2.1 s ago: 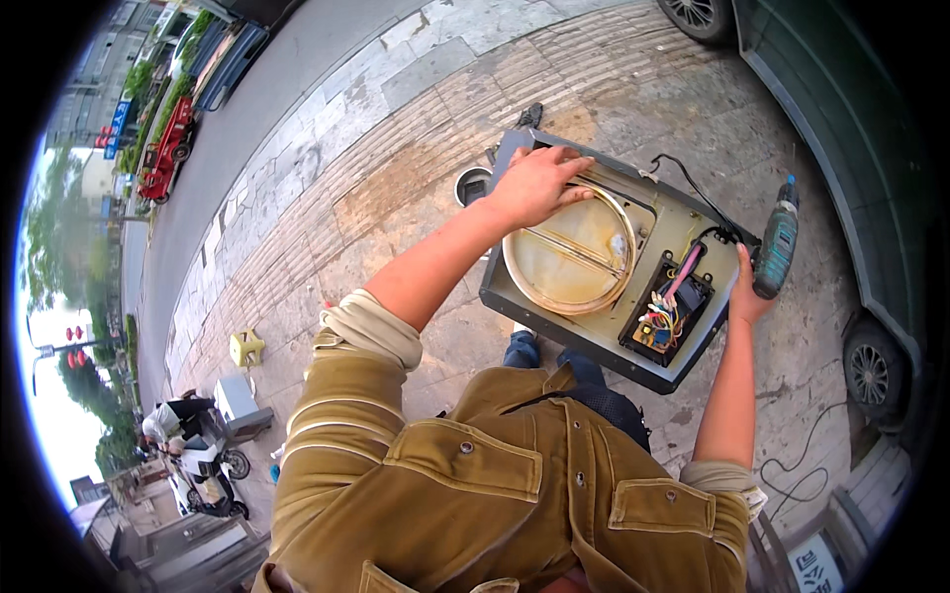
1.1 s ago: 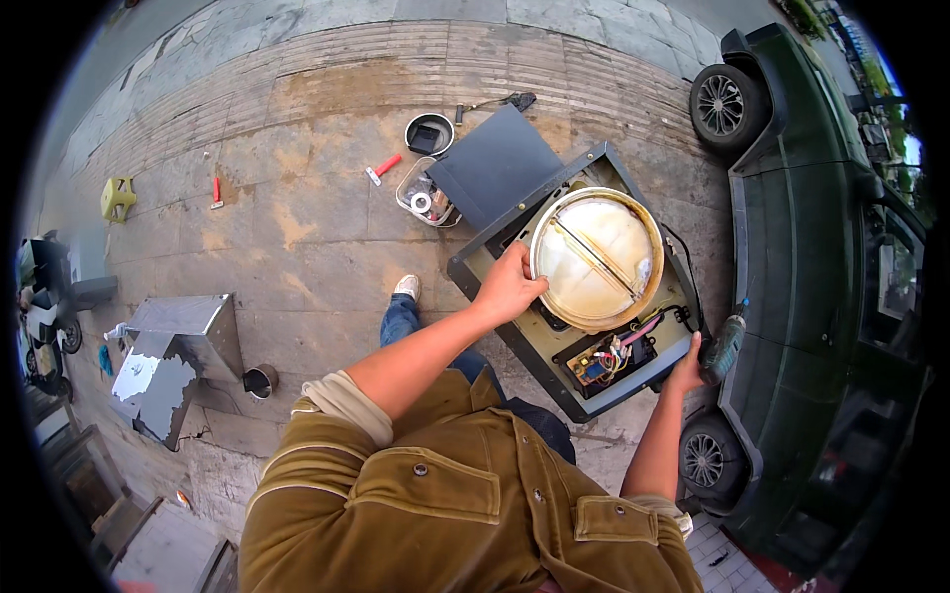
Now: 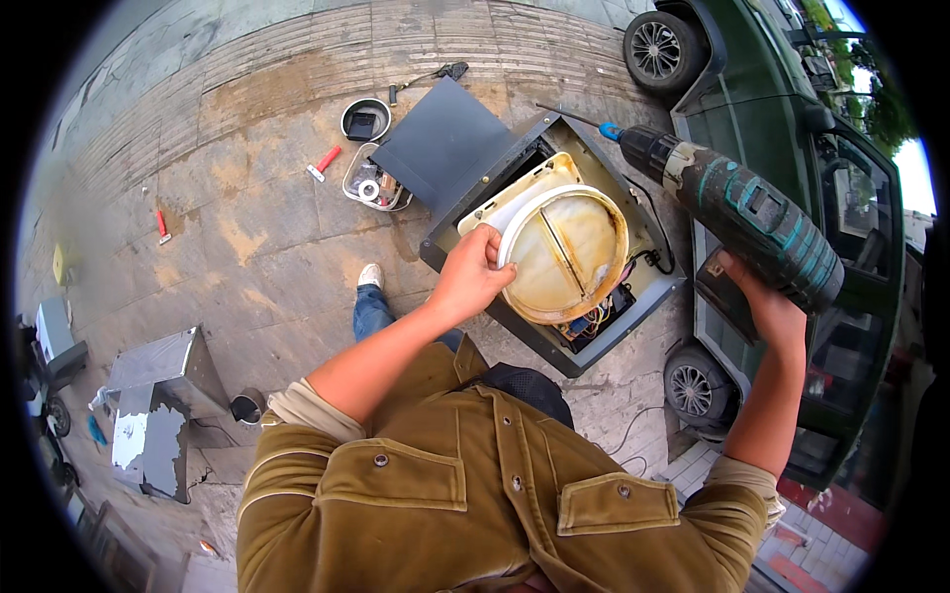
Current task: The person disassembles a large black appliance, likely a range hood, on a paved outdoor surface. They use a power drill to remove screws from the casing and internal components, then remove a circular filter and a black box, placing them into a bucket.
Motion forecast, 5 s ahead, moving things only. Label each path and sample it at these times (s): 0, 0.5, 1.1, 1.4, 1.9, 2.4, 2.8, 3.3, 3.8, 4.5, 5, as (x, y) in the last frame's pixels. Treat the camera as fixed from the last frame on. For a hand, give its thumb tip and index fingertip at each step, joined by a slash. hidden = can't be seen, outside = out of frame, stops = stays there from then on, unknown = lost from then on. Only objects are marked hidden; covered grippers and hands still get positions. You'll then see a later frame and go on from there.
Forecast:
round greasy plastic vent damper: (563, 254) (326, 206) (163, 166) (200, 135) (237, 120) (248, 119) (255, 120) (265, 123) (262, 125) (258, 127) (254, 133)
teal and black cordless drill: (738, 212) (762, 296) (290, 160) (290, 166) (285, 167) (282, 170) stops
small dark screw: hidden hidden hidden (223, 164) (260, 141) (270, 141) (280, 142) hidden hidden hidden hidden
left hand: (513, 268)/(500, 251) (263, 239)/(254, 225) (137, 195)/(133, 194) (174, 158)/(171, 156) (216, 139)/(215, 136) (226, 137)/(225, 134) (235, 141)/(233, 138) (244, 142)/(242, 140) unknown
right hand: (724, 261)/(735, 230) (690, 343)/(718, 297) (284, 201)/(290, 182) (312, 152)/(300, 158) (297, 153)/(288, 160) (291, 157)/(297, 158) (280, 147)/(284, 140) (286, 147)/(291, 144) (347, 110)/(353, 104) (303, 113)/(311, 102) (303, 114)/(306, 101)

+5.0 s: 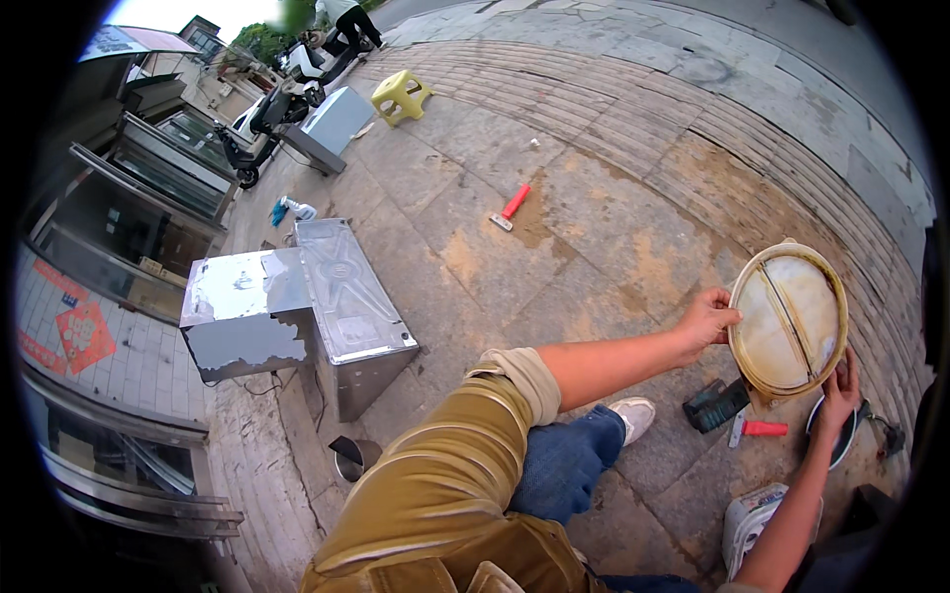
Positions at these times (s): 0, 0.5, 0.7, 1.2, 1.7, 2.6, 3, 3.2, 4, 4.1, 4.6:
round greasy plastic vent damper: (788, 320) (784, 329) (787, 335) (784, 337) (792, 349) (784, 351) (783, 330) (764, 304) (771, 332) (772, 348) (771, 398)
left hand: (742, 315)/(737, 305) (739, 318)/(735, 308) (743, 321)/(740, 310) (741, 322)/(738, 311) (753, 338)/(749, 325) (746, 338)/(743, 327) (734, 314)/(732, 305) (718, 297)/(718, 288) (728, 300)/(730, 280) (732, 308)/(738, 283) (742, 352)/(756, 327)
right hand: (833, 369)/(846, 350) (824, 373)/(829, 367) (827, 381)/(832, 377) (823, 384)/(826, 384) (825, 387)/(829, 380) (817, 400)/(820, 399) (827, 397)/(829, 387) (838, 410)/(839, 405) (874, 396)/(874, 390) (872, 379)/(874, 366) (842, 371)/(847, 348)

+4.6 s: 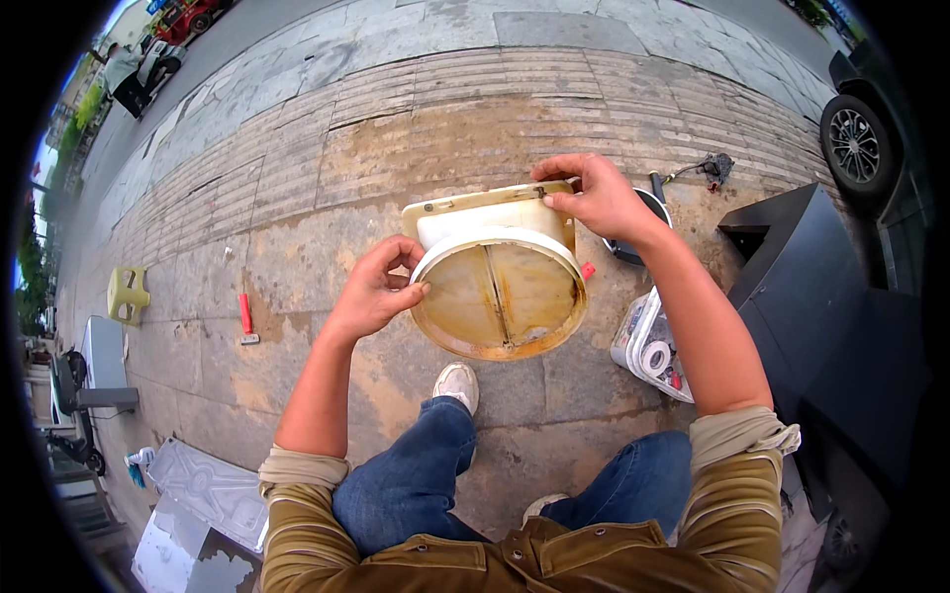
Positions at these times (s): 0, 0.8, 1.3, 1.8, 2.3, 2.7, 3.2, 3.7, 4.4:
round greasy plastic vent damper: (497, 289) (489, 292) (503, 314) (519, 336) (502, 325) (434, 277) (394, 235) (422, 224) (422, 224)
left hand: (427, 288)/(422, 258) (423, 286)/(420, 261) (443, 304)/(444, 275) (454, 322)/(463, 291) (442, 310)/(444, 283) (367, 268)/(364, 249) (364, 255)/(360, 257) (349, 272)/(388, 260) (192, 587)/(212, 592)
right hand: (548, 200)/(537, 178) (656, 182)/(652, 177) (565, 183)/(562, 158) (493, 247)/(470, 227) (586, 168)/(581, 160) (660, 186)/(657, 171) (625, 210)/(623, 190) (628, 313)/(628, 296) unknown

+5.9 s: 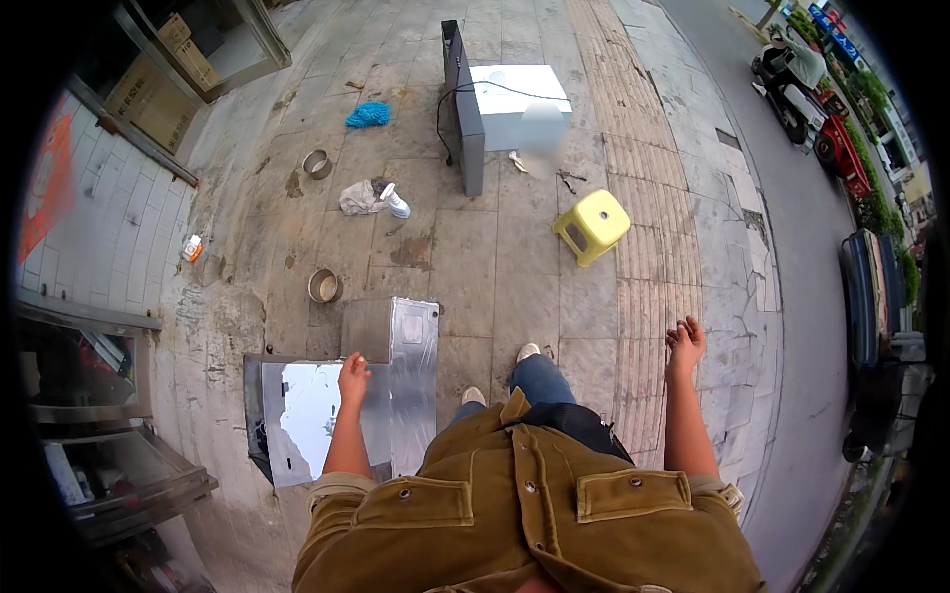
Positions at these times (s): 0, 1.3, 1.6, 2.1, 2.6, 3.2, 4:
off-white cloth rag: (361, 197) (353, 191) (347, 181) (310, 55) (326, 3) outside outside
left hand: (362, 359)/(361, 355) (365, 198)/(362, 203) (347, 192)/(349, 197) (305, 51)/(314, 50) outside outside outside
right hand: (679, 325)/(685, 315) (436, 124)/(450, 124) (412, 112)/(423, 113) (324, 51)/(332, 64) (322, 7)/(327, 8) outside outside

